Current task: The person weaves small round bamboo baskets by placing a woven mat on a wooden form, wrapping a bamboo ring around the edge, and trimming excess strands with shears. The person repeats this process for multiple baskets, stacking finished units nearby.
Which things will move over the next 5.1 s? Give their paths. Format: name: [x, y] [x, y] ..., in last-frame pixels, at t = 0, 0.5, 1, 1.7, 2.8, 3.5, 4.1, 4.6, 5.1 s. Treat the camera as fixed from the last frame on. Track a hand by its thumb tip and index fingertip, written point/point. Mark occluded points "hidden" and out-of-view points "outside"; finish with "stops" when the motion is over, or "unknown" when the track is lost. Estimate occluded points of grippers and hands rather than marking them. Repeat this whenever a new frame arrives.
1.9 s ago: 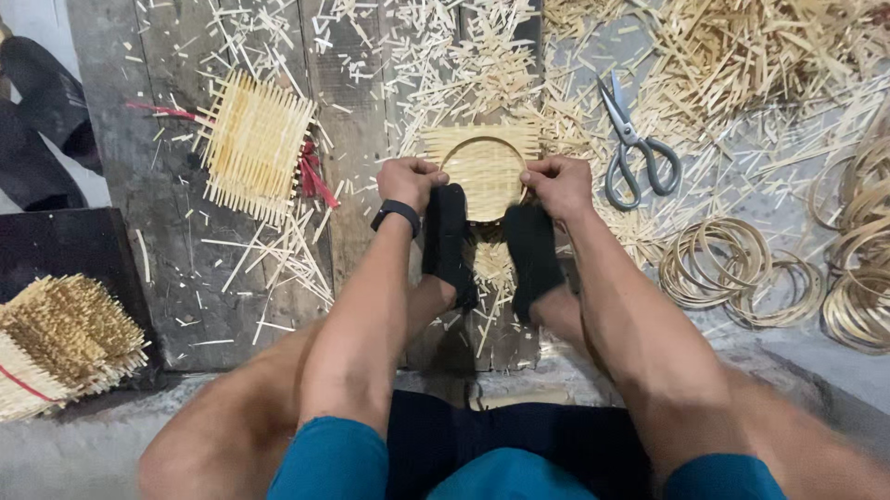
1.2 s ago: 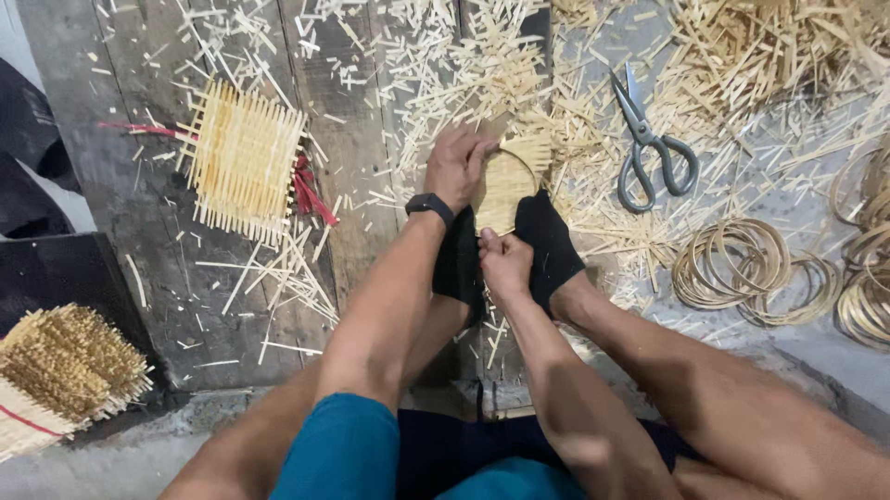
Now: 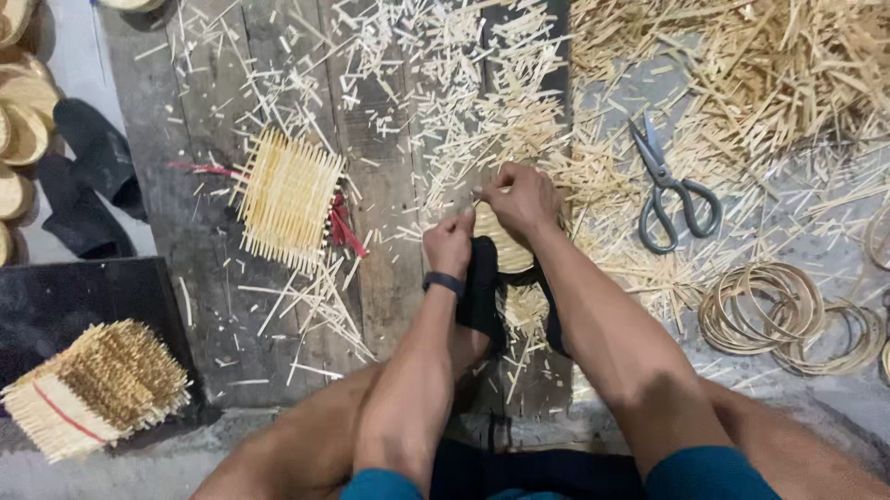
large metal shears: [667, 186] [667, 186] [663, 208] [607, 222] [599, 217] [600, 222] [587, 213] [591, 215] [600, 218]
round wooden form with block handle: hidden [518, 198] [537, 237] [528, 221] [533, 231] [523, 234] [528, 235] stops
woven bamboo mat: [506, 243] [519, 194] hidden hidden hidden hidden hidden hidden hidden
thin bamboo ring: [503, 239] [518, 196] [539, 238] [530, 221] [534, 230] [525, 232] [529, 234] stops
left hand: [471, 214]/[471, 229] [501, 219]/[499, 192] [540, 273]/[544, 217] [544, 247]/[532, 202] [536, 250]/[532, 205] [541, 258]/[511, 212] [524, 267]/[544, 221] [528, 261]/[532, 215] [535, 262]/[551, 230]
right hand: [479, 195]/[503, 200] [762, 201]/[776, 199] [660, 253]/[684, 228] [620, 237]/[641, 226] [612, 234]/[634, 217] [615, 234]/[630, 212] [605, 230]/[625, 218] [606, 235]/[628, 215] [606, 232]/[626, 223]

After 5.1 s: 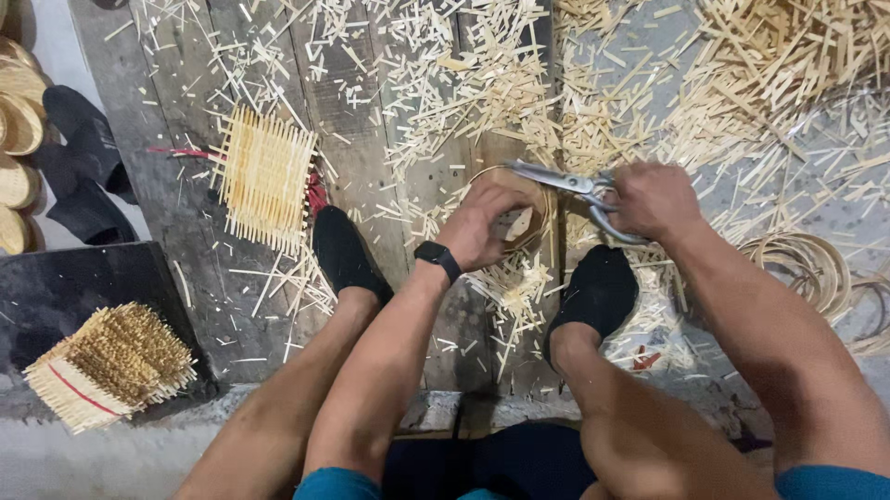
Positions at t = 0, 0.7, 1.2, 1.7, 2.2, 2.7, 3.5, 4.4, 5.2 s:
large metal shears: [585, 187] [686, 138] stops
round wooden form with block handle: [510, 212] [523, 236] [521, 208] [523, 191] [526, 219] [544, 202] [540, 191] [514, 182] hidden
thin bamboo ring: [509, 210] [527, 222] [521, 209] [523, 193] [525, 213] [542, 201] [546, 208] [548, 214] hidden
woven bamboo mat: [266, 178] [266, 178] [266, 178] [266, 178] [266, 178] [266, 178] [266, 178] [234, 163] [500, 192]
left hand: [513, 239]/[528, 204] [523, 185]/[521, 175] [490, 237]/[499, 230] [507, 230]/[503, 208] [503, 210]/[496, 193] [512, 177]/[519, 166] [490, 138]/[487, 132] [235, 153]/[225, 142] [466, 197]/[446, 186]
right hand: [599, 201]/[624, 189] [553, 201]/[557, 200] [561, 209]/[563, 215] [557, 213]/[560, 210] [550, 220]/[560, 206] [532, 225]/[547, 208] [579, 201]/[556, 177] [572, 212]/[562, 217] [537, 192]/[553, 187]

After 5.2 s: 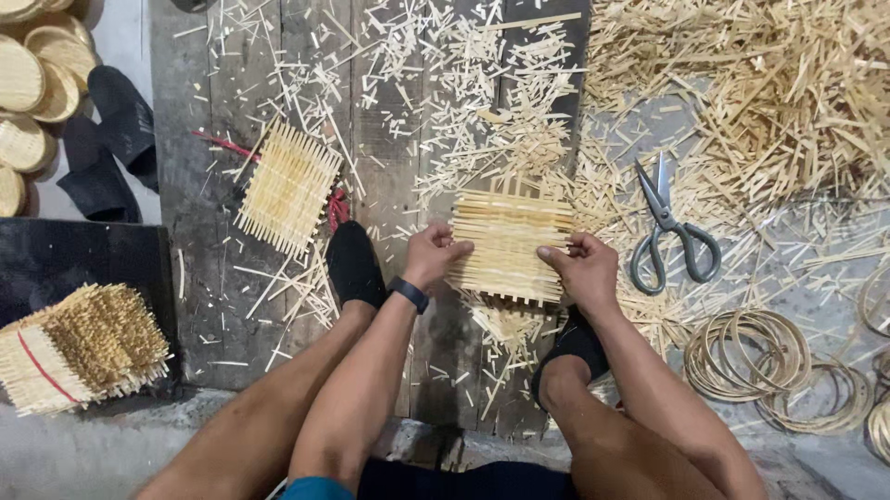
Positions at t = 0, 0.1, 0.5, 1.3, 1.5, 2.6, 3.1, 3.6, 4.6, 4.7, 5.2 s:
thin bamboo ring: hidden hidden hidden hidden hidden [784, 358] [810, 318] [753, 378] [623, 400] [624, 392] [536, 245]
left hand: [474, 242]/[456, 229] [471, 242]/[463, 234] [471, 245]/[459, 234] [474, 240]/[450, 225] [472, 254]/[437, 249] [562, 333]/[560, 325] [738, 309]/[742, 289] [709, 287]/[724, 285] [564, 240]/[583, 316] [549, 234]/[576, 308] [484, 194]/[507, 210]
right hand: [543, 249]/[558, 247] [542, 249]/[556, 244] [549, 249]/[559, 236] [551, 247]/[562, 235] [551, 249]/[563, 237] [773, 360]/[783, 360] [795, 376]/[801, 368] outside/[875, 430] [612, 345]/[608, 323] [597, 326]/[596, 308] [573, 289]/[590, 270]

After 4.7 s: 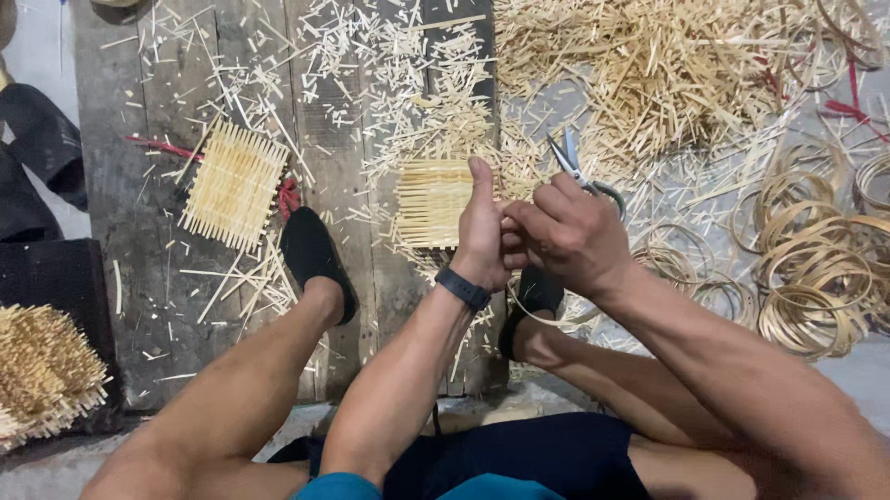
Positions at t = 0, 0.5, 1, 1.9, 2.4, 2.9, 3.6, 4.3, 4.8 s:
woven bamboo mat: [445, 203] [445, 203] [445, 203] [445, 203] [445, 203] [447, 194] [445, 195] [468, 193] [463, 202]
thin bamboo ring: [548, 278] [459, 187] [452, 193] [448, 212] [449, 211] [448, 204] [452, 207] [462, 209] [457, 220]
left hand: [466, 162]/[499, 221] [407, 147]/[429, 160] [400, 181]/[404, 181] [408, 212]/[384, 202] [409, 209]/[392, 210] [412, 208]/[404, 204] [418, 206]/[409, 202] [450, 173]/[452, 174] [455, 181]/[453, 184]
right hand: [516, 227]/[512, 207] [493, 201]/[503, 182] [495, 181]/[496, 178] [486, 210]/[498, 202] [484, 209]/[490, 208] [484, 200]/[488, 192] [490, 206]/[493, 201] [446, 245]/[444, 259] [486, 199]/[488, 202]

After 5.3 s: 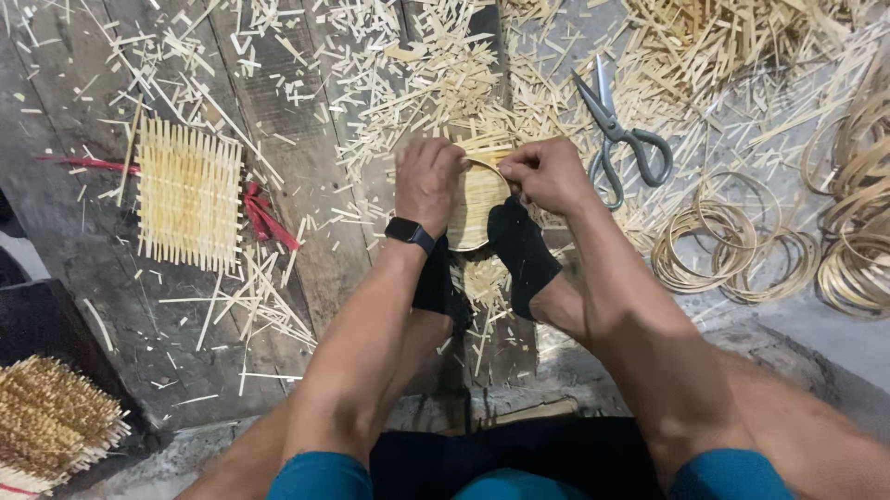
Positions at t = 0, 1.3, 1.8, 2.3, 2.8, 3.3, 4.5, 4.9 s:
large metal shears: [617, 136] [617, 136] [617, 136] [617, 136] [605, 140] [572, 184] [542, 170] [547, 166]
thin bamboo ring: [473, 204] [470, 202] [465, 194] [476, 197] [473, 180] [463, 182] [481, 195] [477, 185]
left hand: [464, 163]/[462, 154] [462, 150]/[461, 151] [459, 170]/[456, 151] [475, 243]/[494, 227] [491, 205]/[475, 159] [490, 209]/[454, 161] [481, 229]/[498, 181] [483, 214]/[476, 170]
right hand: [505, 168]/[505, 171] [498, 181]/[502, 177] [555, 139]/[550, 152] [710, 150]/[716, 145] [616, 200]/[639, 161] [557, 216]/[571, 224] [565, 187]/[583, 162] [563, 195]/[595, 164]

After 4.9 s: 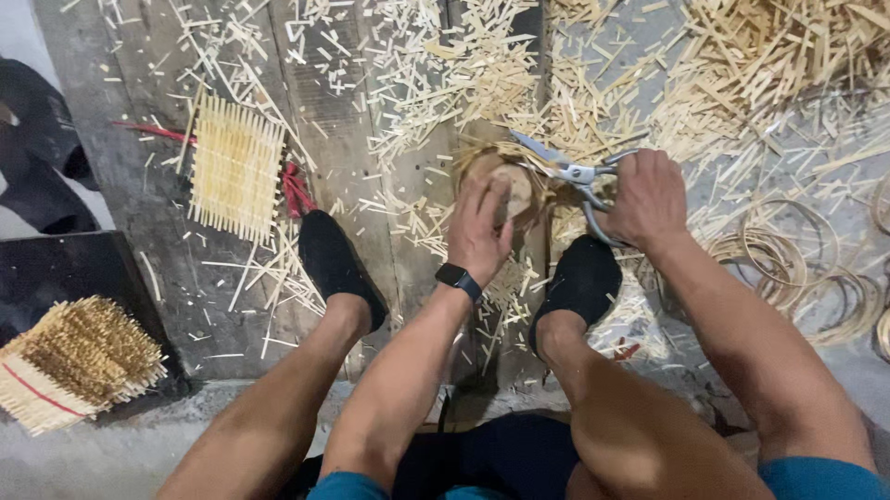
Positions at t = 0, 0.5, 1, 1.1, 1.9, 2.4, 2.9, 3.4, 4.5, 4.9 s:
large metal shears: [581, 176] [578, 172] [583, 176] [598, 170] [580, 179] [584, 180] [674, 138] stops
round wooden form with block handle: [506, 190] [510, 196] [503, 195] [501, 191] [499, 195] [507, 200] [518, 214] [511, 225] stops
thin bamboo ring: [502, 190] [506, 195] [502, 195] [501, 191] [496, 193] [505, 197] [519, 207] [513, 219] [507, 222] [505, 221]
left hand: [507, 219]/[501, 176] [491, 224]/[515, 190] [521, 227]/[521, 199] [514, 231]/[519, 204] [501, 221]/[492, 174] [499, 228]/[517, 178] [501, 201]/[482, 174] [493, 189]/[478, 186] [470, 236]/[479, 231] [475, 233]/[477, 218]
right hand: [596, 207]/[633, 178] [607, 194]/[630, 171] [602, 203]/[634, 180] [611, 196]/[648, 183] [604, 195]/[627, 180] [615, 192]/[629, 178] [664, 177]/[699, 150] [550, 202]/[552, 205] [542, 237]/[545, 240] [545, 231]/[555, 233]

